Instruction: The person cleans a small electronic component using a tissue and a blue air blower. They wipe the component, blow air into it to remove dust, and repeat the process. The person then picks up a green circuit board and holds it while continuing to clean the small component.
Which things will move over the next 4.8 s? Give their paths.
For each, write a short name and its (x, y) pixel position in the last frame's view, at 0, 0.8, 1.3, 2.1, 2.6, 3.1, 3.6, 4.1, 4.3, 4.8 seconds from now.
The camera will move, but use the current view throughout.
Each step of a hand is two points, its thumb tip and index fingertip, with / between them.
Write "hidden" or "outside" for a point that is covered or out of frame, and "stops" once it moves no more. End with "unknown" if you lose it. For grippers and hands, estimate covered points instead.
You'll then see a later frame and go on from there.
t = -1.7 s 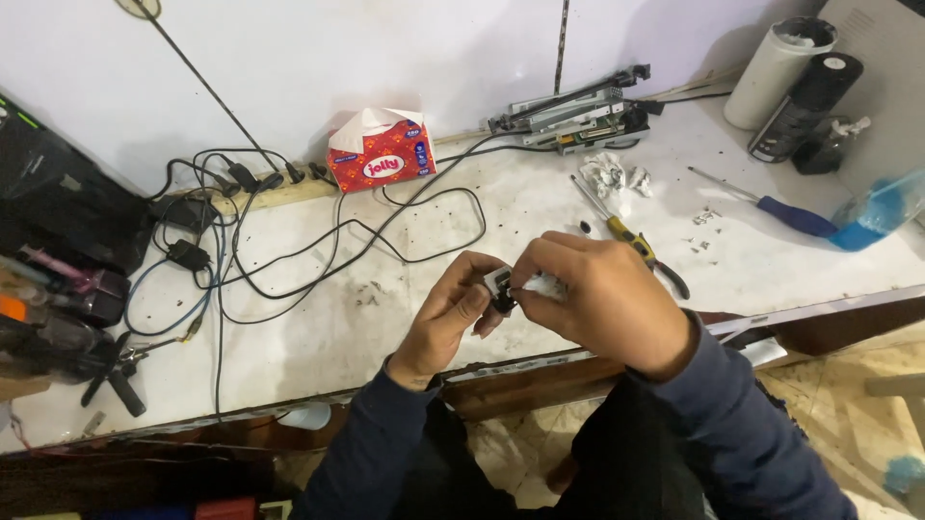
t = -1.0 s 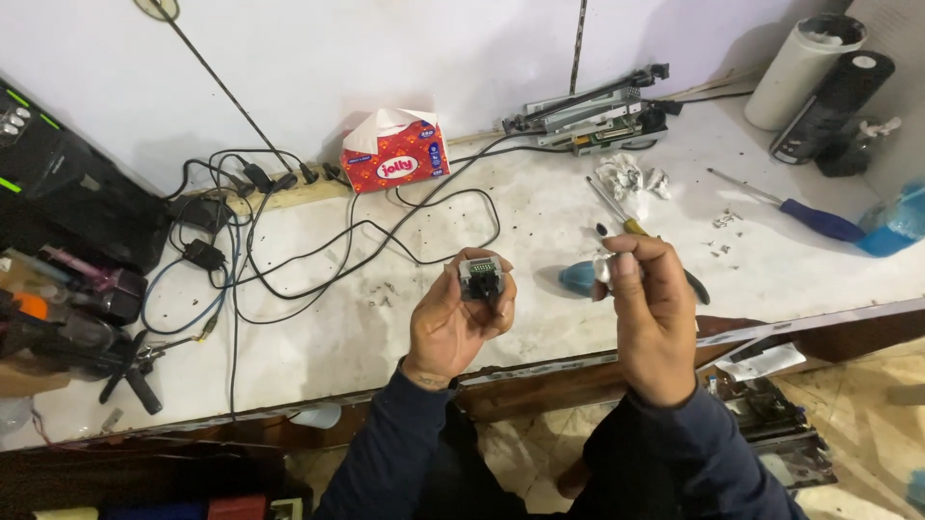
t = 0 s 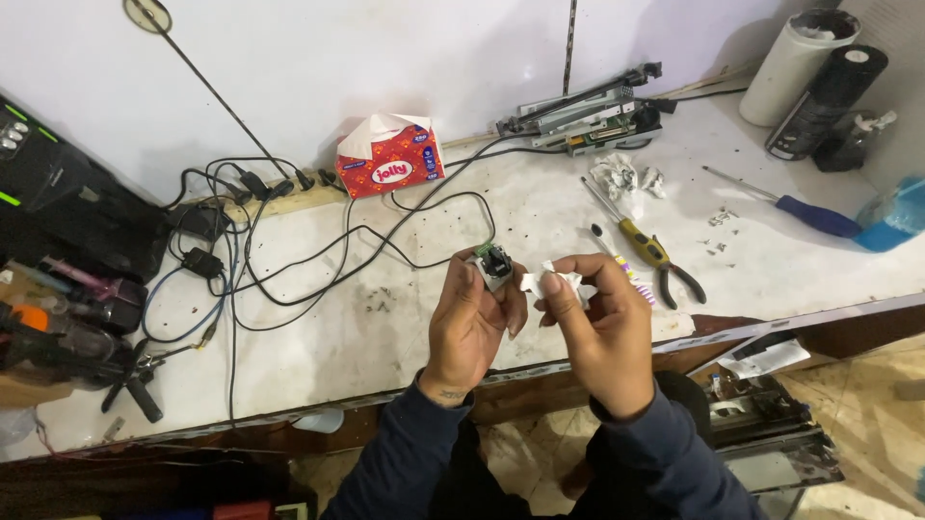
small grey and black print head component: (493, 266) (498, 281) (499, 296) (505, 298) (510, 306) (501, 297) (503, 285) (504, 282) (507, 287) (507, 293)
crumpled soiled white tissue: (555, 285) (522, 301) (592, 288) (563, 312) (551, 320) (611, 302) (598, 329) (590, 330) (587, 331) (596, 304)
left hand: (468, 270)/(495, 252) (499, 298)/(493, 266) (498, 316)/(491, 270) (511, 322)/(490, 280) (512, 325)/(490, 287) (529, 317)/(498, 271) (494, 297)/(513, 276) (501, 300)/(503, 254) (503, 307)/(497, 258) (428, 250)/(434, 253)
right hand: (550, 278)/(555, 270) (530, 290)/(525, 291) (593, 284)/(592, 283) (551, 317)/(553, 304) (536, 315)/(538, 317) (607, 304)/(608, 298) (589, 329)/(596, 323) (585, 328)/(588, 324) (582, 328)/(586, 325) (582, 298)/(589, 294)

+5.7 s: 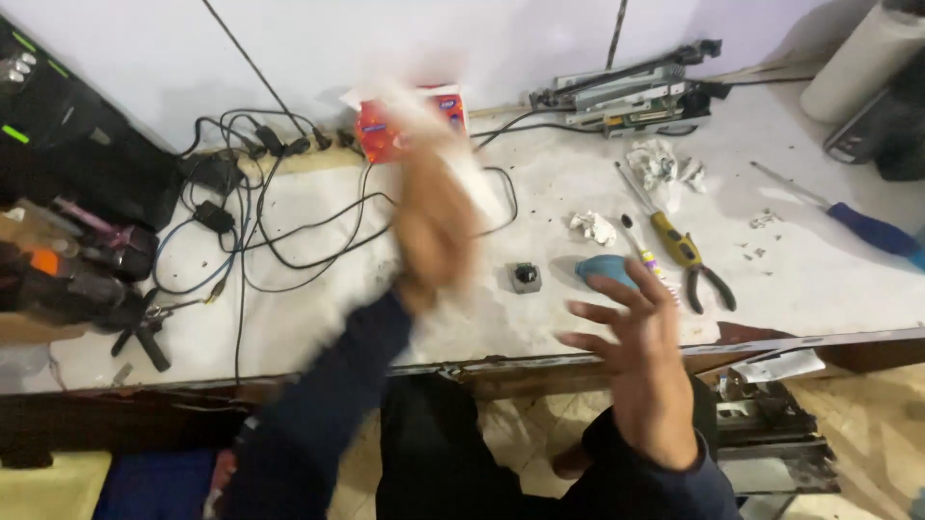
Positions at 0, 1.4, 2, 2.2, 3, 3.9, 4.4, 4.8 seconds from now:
crumpled soiled white tissue: (591, 227) (591, 227) (598, 165) (648, 134) hidden hidden hidden hidden
red Jolly tissue pack: (405, 124) (405, 124) (405, 124) (405, 124) (418, 123) (431, 157) (429, 154) (415, 97)
left hand: (471, 231)/(469, 242) (563, 219)/(579, 172) (571, 173)/(576, 180) (616, 159)/(631, 146) (436, 152)/(423, 105) (435, 201)/(438, 121) (434, 202)/(435, 126) (425, 149)/(414, 55)
right hand: (638, 316)/(619, 267) (555, 437)/(534, 406) (527, 464)/(526, 444) (528, 456)/(531, 443) stops

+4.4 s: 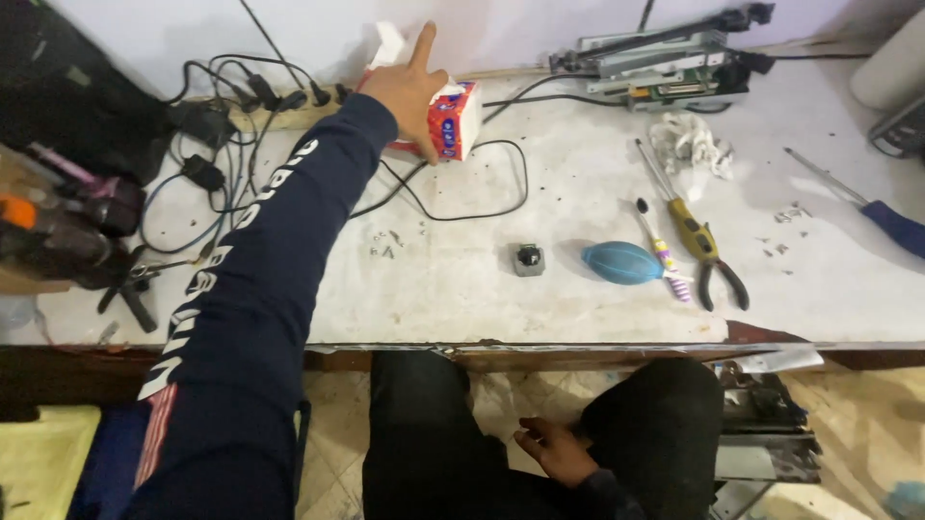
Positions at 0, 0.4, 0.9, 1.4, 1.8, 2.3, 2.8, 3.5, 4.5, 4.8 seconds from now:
clean white tissue: hidden hidden hidden hidden (550, 437) (550, 414) (554, 394) (562, 387) (546, 397) (542, 397)
red Jolly tissue pack: (431, 116) (416, 49) (313, 140) (295, 145) stops
square green circuit board: hidden hidden hidden hidden hidden hidden hidden hidden (699, 37) outside
left hand: (433, 170)/(439, 85) (424, 111)/(416, 0) (344, 184)/(324, 91) (380, 286)/(405, 277) (560, 441)/(554, 344) (599, 127)/(599, 59) (624, 103)/(633, 74) (688, 92)/(689, 75) (694, 8)/(702, 5) outside
right hand: (515, 432)/(519, 422) (518, 430)/(521, 421) (516, 431)/(520, 421) (522, 406)/(490, 381) (538, 428)/(520, 438) (541, 395)/(546, 432) (549, 390)/(550, 402) (544, 391)/(553, 386) (529, 408)/(542, 395) (526, 407)/(541, 391)

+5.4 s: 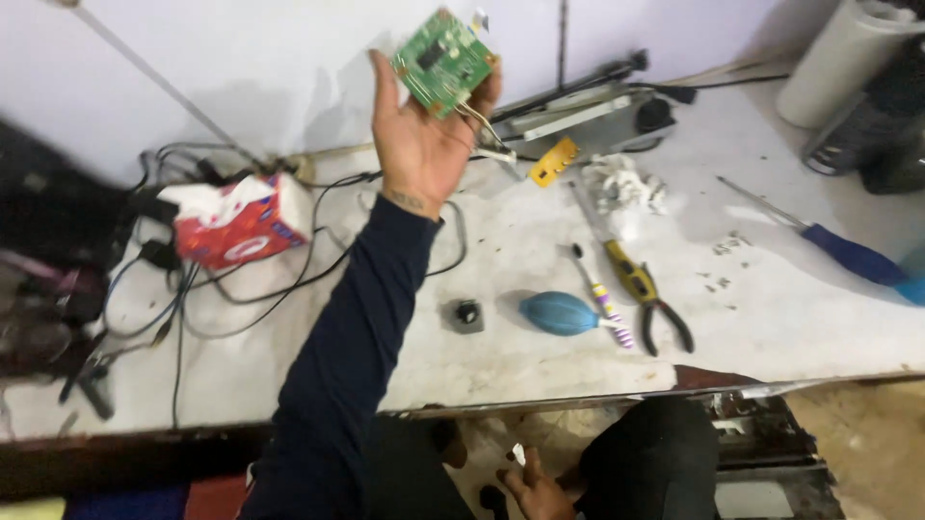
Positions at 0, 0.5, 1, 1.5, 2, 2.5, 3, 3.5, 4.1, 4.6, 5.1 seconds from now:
clean white tissue: (517, 454) (507, 470) (433, 271) (425, 280) (588, 148) (535, 198) (584, 142) (576, 278) hidden hidden hidden
square green circuit board: (444, 62) (365, 112) (305, 149) (328, 203) (211, 279) (225, 320) (254, 329) (253, 359) (245, 365) (264, 350) (270, 351)
narrow yellow and green circuit strip: (552, 162) (507, 205) (507, 205) (507, 205) (507, 205) (504, 210) (541, 181) (581, 150) stops
blue rubber air blower: (559, 313) (559, 313) (559, 313) (559, 313) (559, 313) (559, 313) (559, 313) (562, 271) (694, 175) (681, 189) (667, 204)
wad of used tissues: (622, 185) (622, 185) (622, 185) (622, 185) (622, 185) (622, 185) (622, 185) (622, 185) (613, 185) (623, 144) (726, 130)
left hand: (384, 58)/(455, 41) (327, 110)/(378, 86) (256, 148)/(320, 115) (288, 188)/(330, 167) (172, 282)/(206, 241) (188, 321)/(212, 293) (204, 337)/(243, 303) (217, 364)/(245, 347) (208, 370)/(234, 354) (230, 346)/(255, 322) (227, 349)/(274, 318)
right hand: (500, 490)/(503, 466) (487, 475)/(498, 486) (392, 276)/(425, 209) (406, 293)/(412, 274) (606, 143)/(575, 131) (537, 208)/(523, 192) (581, 161)/(565, 142) (557, 293)/(562, 257) (610, 213)/(620, 159) (648, 169)/(635, 147) (720, 134)/(754, 114)

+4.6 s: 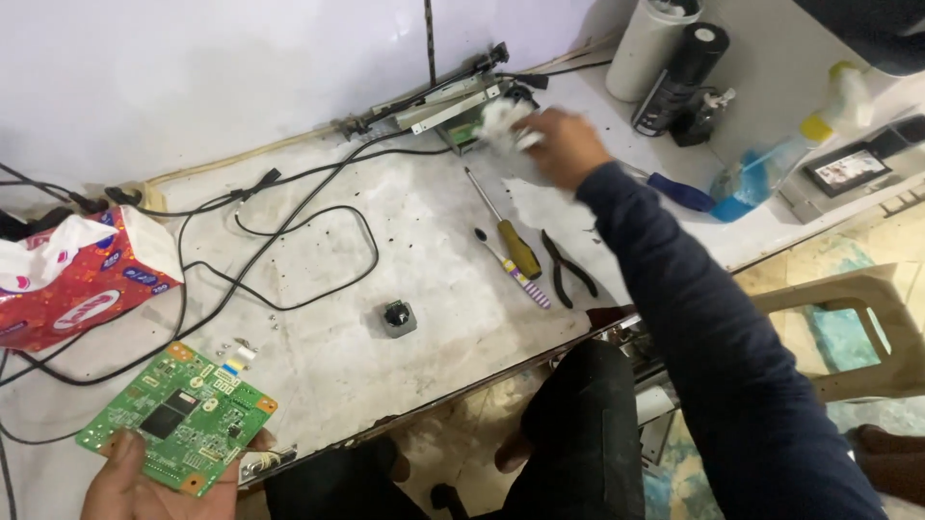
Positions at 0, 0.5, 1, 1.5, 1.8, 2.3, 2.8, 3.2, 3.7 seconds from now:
clean white tissue: hidden hidden (545, 321) (478, 420) (447, 465) (459, 453) (473, 438) (480, 421) (482, 413)
square green circuit board: (178, 417) (187, 415) (280, 366) (283, 373) (308, 371) (289, 396) (289, 417) stops
wad of used tissues: (506, 126) (584, 104) (563, 124) stops
left hand: (132, 424)/(154, 388) (130, 429)/(180, 376) (194, 382)/(277, 337) (191, 402)/(278, 327) (214, 385)/(308, 309) (189, 416)/(254, 302) (182, 430)/(288, 324) (189, 424)/(292, 320) (192, 415)/(295, 327)
right hand: (532, 145)/(517, 128) (580, 109)/(600, 90) (554, 329)/(538, 324) (469, 447)/(468, 463) (449, 467)/(439, 438) (476, 433)/(475, 454) (472, 442)/(457, 438) (480, 430)/(484, 424) (492, 413)/(487, 408)

